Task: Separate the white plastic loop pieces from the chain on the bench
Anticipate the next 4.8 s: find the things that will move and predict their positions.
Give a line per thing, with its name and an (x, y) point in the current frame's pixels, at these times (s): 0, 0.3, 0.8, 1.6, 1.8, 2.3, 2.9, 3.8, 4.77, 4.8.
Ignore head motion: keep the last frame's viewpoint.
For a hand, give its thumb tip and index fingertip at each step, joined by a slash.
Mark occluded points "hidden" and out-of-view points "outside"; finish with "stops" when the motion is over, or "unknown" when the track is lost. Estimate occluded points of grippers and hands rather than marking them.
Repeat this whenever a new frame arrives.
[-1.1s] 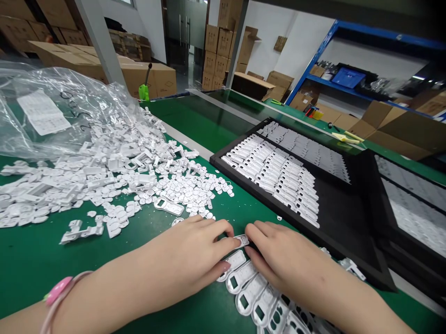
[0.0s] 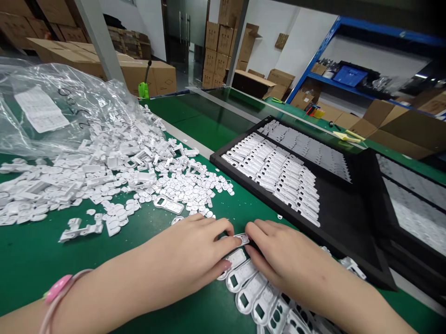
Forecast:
white plastic faceplate with button holes: (238, 240) (238, 240) (238, 240) (238, 240) (238, 240) (238, 239) (238, 241) (243, 240) (254, 225) (254, 224)
left hand: (224, 259)/(239, 247) (224, 259)/(238, 248) (225, 258)/(241, 247) (224, 259)/(239, 247) (224, 259)/(240, 247) (225, 261)/(240, 248) (224, 264)/(239, 251) (226, 256)/(239, 250) (225, 242)/(233, 244) (225, 244)/(234, 247)
right hand: (254, 246)/(255, 254) (254, 246)/(254, 254) (253, 246)/(254, 252) (253, 246)/(255, 254) (254, 245)/(255, 253) (253, 245)/(254, 252) (255, 247)/(257, 254) (263, 234)/(246, 239) (266, 227)/(259, 231) (265, 226)/(261, 231)

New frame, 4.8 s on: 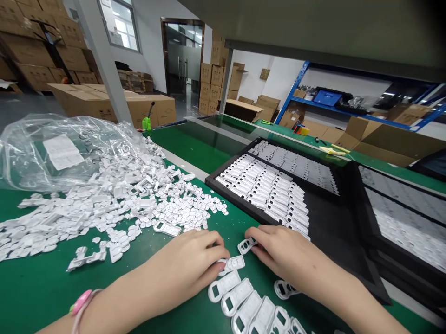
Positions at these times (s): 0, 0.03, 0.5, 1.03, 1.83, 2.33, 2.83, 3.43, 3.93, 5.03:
white plastic faceplate with button holes: (249, 244) (248, 243) (249, 241) (247, 243) (247, 243) (249, 249) (212, 260) (218, 259) (222, 258) (226, 260)
white plastic shell with square window: (231, 265) (232, 266) (234, 272) (232, 272) (232, 273) (233, 278) stops
small white plastic button insert: hidden hidden hidden hidden hidden hidden (195, 277) (197, 282) (223, 240) (232, 249)
left hand: (220, 263)/(229, 265) (220, 265)/(229, 267) (224, 272)/(235, 278) (229, 278)/(226, 284) (226, 278)/(214, 287) (231, 290)/(229, 290) (211, 229)/(216, 230) (210, 226)/(215, 229) (225, 251)/(223, 248) (219, 282)/(221, 253)
right hand: (259, 246)/(254, 251) (259, 245)/(256, 251) (251, 237)/(261, 248) (260, 287)/(263, 299) (256, 296)/(243, 281) (262, 245)/(245, 245) (212, 264)/(213, 264) (212, 278)/(209, 283) (230, 238)/(223, 244) (234, 249)/(228, 256)

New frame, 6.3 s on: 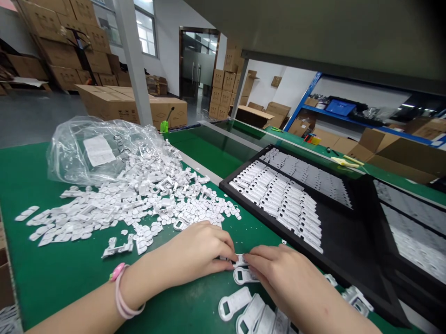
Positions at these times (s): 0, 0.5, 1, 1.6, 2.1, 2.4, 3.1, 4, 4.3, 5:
right hand: (258, 265)/(246, 272) (252, 259)/(246, 269) (252, 256)/(249, 264) (261, 271)/(249, 271) (263, 272)/(251, 273) (259, 270)/(250, 274) (257, 270)/(247, 275) (258, 270)/(258, 289) (257, 269)/(257, 288) (256, 268)/(254, 284)

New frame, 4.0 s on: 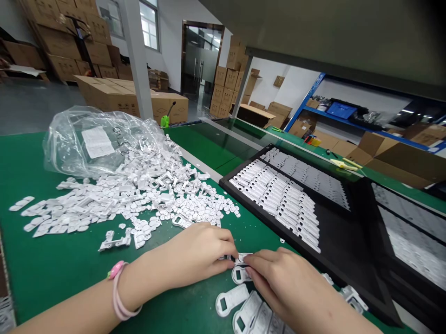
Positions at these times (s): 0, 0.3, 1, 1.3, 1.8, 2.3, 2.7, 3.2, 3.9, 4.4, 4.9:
right hand: (256, 268)/(255, 286) (255, 267)/(255, 285) (254, 265)/(251, 281) (255, 265)/(251, 279) (255, 264)/(248, 275) (254, 264)/(249, 276) (255, 266)/(255, 284) (254, 265)/(254, 281) (254, 266)/(254, 283) (253, 266)/(250, 278) (253, 264)/(248, 274)

